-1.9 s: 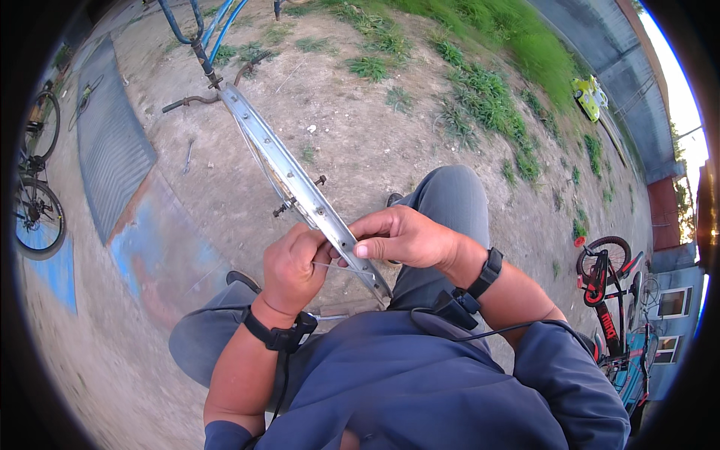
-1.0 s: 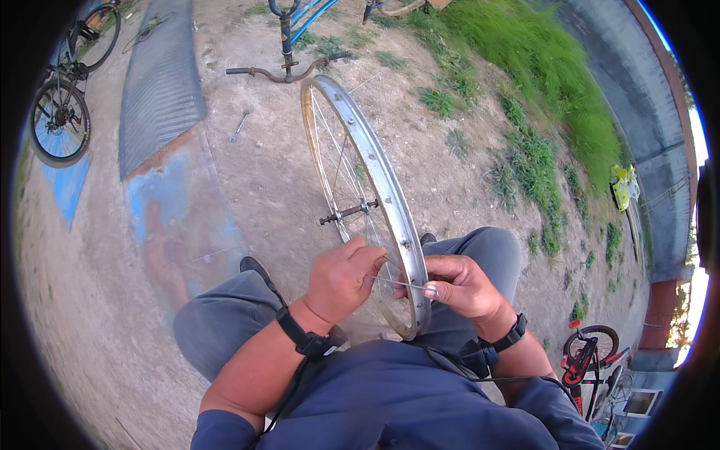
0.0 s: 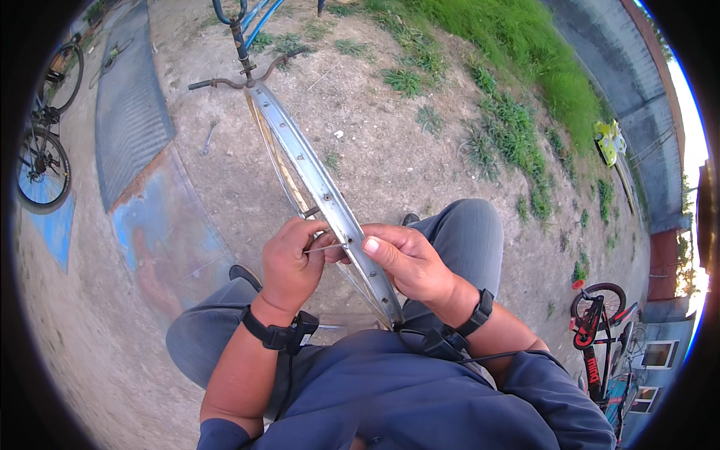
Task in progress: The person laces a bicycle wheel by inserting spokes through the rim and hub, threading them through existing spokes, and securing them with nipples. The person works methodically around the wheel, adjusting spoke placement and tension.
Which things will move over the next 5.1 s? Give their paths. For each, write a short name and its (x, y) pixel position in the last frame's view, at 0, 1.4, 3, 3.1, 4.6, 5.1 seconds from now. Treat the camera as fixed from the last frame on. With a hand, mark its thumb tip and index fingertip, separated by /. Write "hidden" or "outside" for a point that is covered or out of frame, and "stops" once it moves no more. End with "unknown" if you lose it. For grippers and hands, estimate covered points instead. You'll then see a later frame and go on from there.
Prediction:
bicycle wheel: (321, 207) (319, 207) (329, 191) (329, 191) (329, 202) (330, 205)
thin metal spoke: (318, 250) (259, 231) (285, 210) (286, 210) (259, 256) (299, 248)
left hand: (322, 239)/(324, 227) (282, 227)/(284, 224) (303, 214)/(308, 224) (303, 214)/(308, 223) (274, 267)/(269, 260) (255, 260)/(250, 251)
right hand: (365, 242)/(334, 239) (380, 215)/(345, 214) (409, 219)/(365, 220) (409, 218)/(365, 220) (385, 213)/(345, 218) (375, 217)/(341, 222)

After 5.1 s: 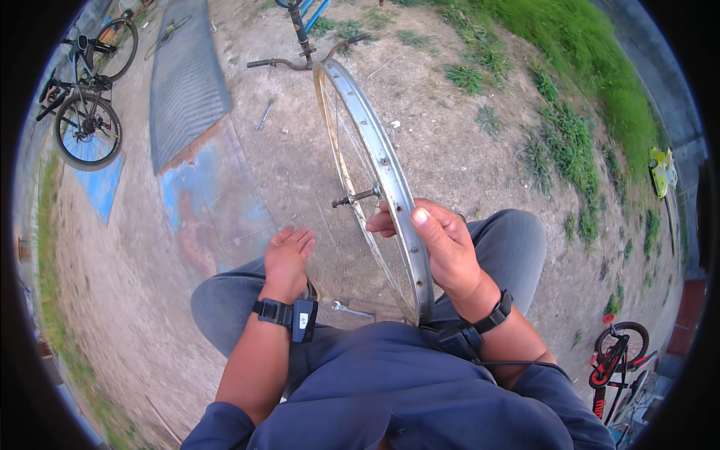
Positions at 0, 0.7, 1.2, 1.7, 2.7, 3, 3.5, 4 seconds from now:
bicycle wheel: (370, 193) (373, 197) (376, 195) (382, 194) (365, 205) (368, 207) stops
small spoke nipple: hidden hidden (386, 217) (388, 214) (356, 232) (355, 233) (364, 233) hidden
left hand: (295, 237)/(292, 228) (287, 224)/(300, 221) (381, 221)/(384, 210) (386, 222)/(385, 207) (349, 233)/(343, 218) (348, 242)/(341, 224) (357, 247)/(356, 230) (354, 237)/(350, 227)
right hand: (413, 211)/(380, 211) (405, 212)/(373, 208) (397, 215)/(368, 211) (394, 218)/(369, 208) (363, 238)/(342, 224) stops

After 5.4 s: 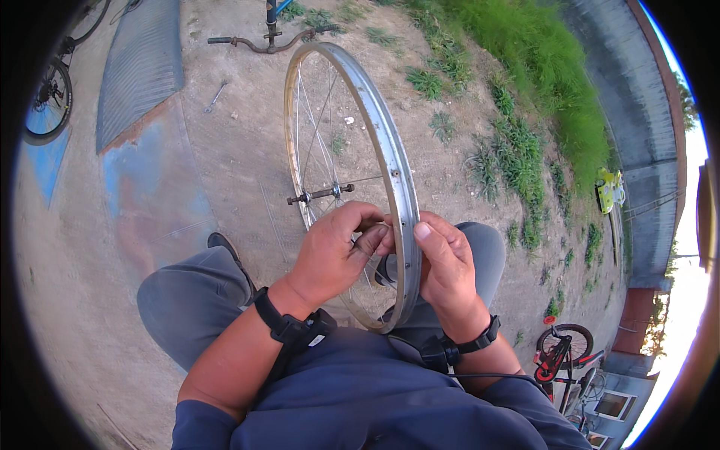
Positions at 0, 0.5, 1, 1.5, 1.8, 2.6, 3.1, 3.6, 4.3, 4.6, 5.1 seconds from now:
bicycle wheel: (347, 188) (367, 188) (372, 190) stops
left hand: (376, 233)/(377, 218) (396, 271)/(383, 248) (407, 262)/(406, 251) (426, 241)/(442, 234) (424, 236)/(439, 231) unknown
right hand: (417, 224)/(386, 217) (446, 219)/(436, 197) (459, 233)/(451, 211) (459, 234)/(456, 204) stops

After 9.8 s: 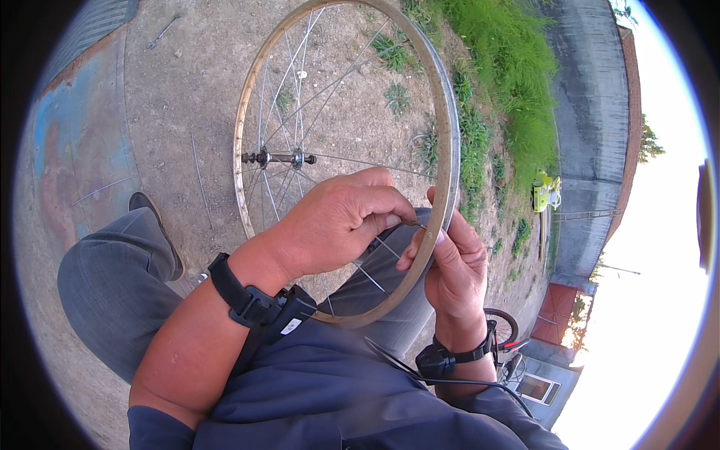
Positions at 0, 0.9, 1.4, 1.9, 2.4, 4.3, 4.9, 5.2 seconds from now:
left hand: (389, 223)/(407, 220) (406, 229)/(415, 225) (404, 231)/(413, 227) (402, 231)/(414, 227) (405, 232)/(417, 229) (414, 233)/(420, 224) stops
right hand: (434, 226)/(427, 189) (435, 228)/(418, 205) (434, 229)/(418, 206) (434, 229)/(416, 204) (433, 230)/(416, 207) (431, 230)/(419, 199) (437, 229)/(429, 192) (436, 228)/(427, 193)

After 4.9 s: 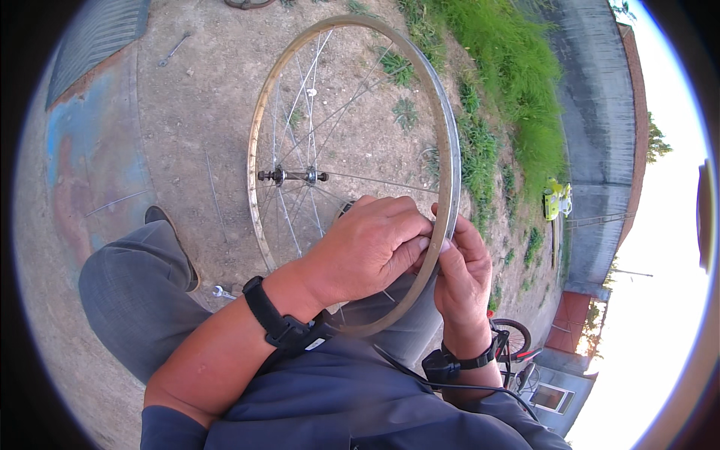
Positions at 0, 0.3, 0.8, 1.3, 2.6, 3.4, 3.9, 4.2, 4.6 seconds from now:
left hand: (423, 248)/(427, 238) (421, 246)/(423, 236) (424, 248)/(424, 235) (422, 247)/(422, 235) (387, 240)/(387, 228) (386, 238)/(390, 226) (381, 238)/(389, 225) (389, 236)/(395, 227) (390, 238)/(393, 228)
right hand: (442, 241)/(435, 207) (441, 240)/(432, 208) (441, 239)/(430, 211) (438, 241)/(430, 207) (392, 237)/(390, 202) (392, 237)/(388, 201) (390, 236)/(390, 201) (400, 246)/(392, 204) (406, 248)/(393, 206)

